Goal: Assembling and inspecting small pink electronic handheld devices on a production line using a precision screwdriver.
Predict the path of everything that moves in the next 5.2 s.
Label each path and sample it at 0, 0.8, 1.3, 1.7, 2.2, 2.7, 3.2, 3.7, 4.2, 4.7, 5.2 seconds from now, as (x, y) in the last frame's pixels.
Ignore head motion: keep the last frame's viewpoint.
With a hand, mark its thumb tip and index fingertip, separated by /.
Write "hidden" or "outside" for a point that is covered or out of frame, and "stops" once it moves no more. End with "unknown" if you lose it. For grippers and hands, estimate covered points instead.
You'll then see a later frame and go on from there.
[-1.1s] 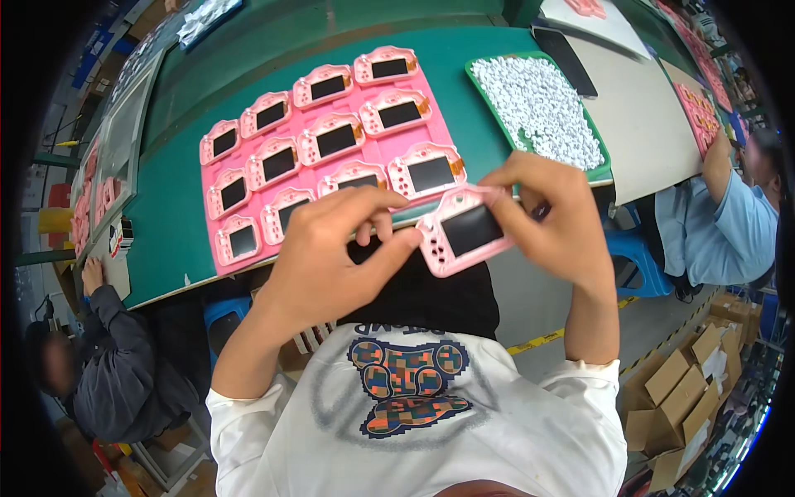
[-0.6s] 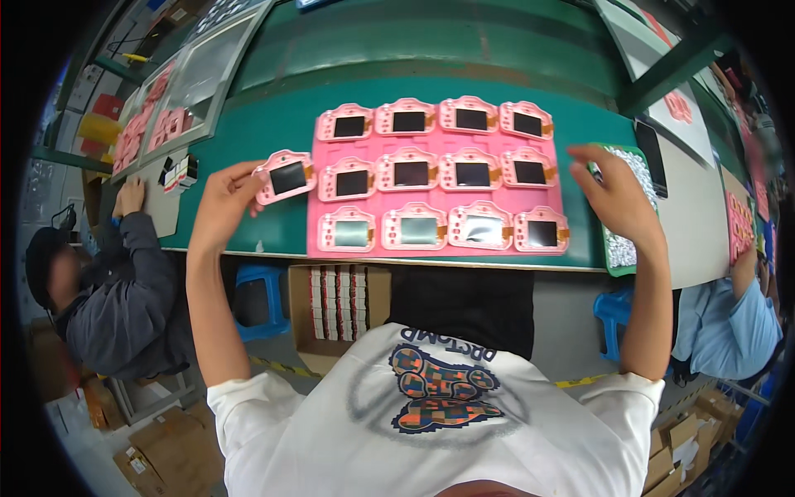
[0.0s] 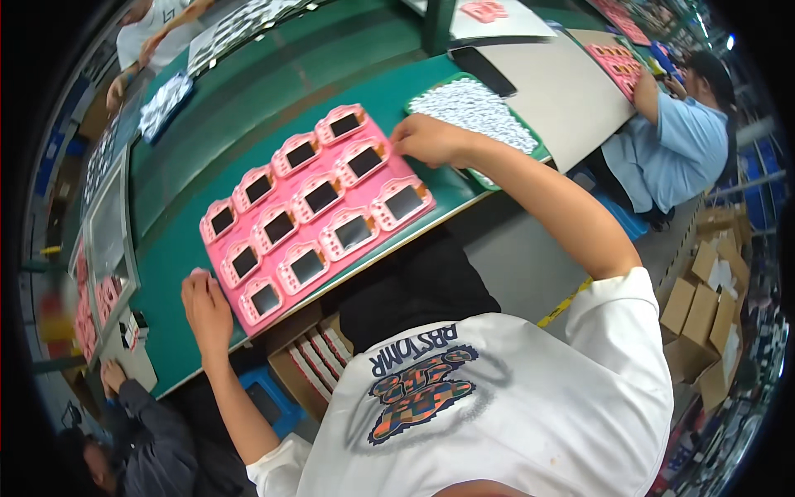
pink handheld device: (201, 276) hidden hidden (176, 355) (176, 355) (176, 355) (176, 355) (175, 333) (184, 335) (182, 344) (182, 344)
pink foam tray filled with devices: (308, 211) (283, 220) (338, 185) (549, 107) (585, 100) (551, 102) (545, 153) stops
left hand: (211, 281)/(203, 267) (200, 284)/(208, 275) (212, 275)/(220, 262) (413, 140)/(411, 135) (516, 112)/(520, 112) (502, 135)/(497, 132) (202, 339)/(181, 340) (195, 326)/(166, 337) (202, 327)/(172, 334) (168, 352)/(147, 359) (168, 350)/(142, 347)
right hand: (404, 148)/(396, 158) (368, 139)/(371, 145) (443, 93)/(450, 100) (587, 63)/(580, 70) (606, 74)/(601, 54) (578, 48)/(571, 44) (441, 64)/(434, 62) (270, 4)/outside unknown

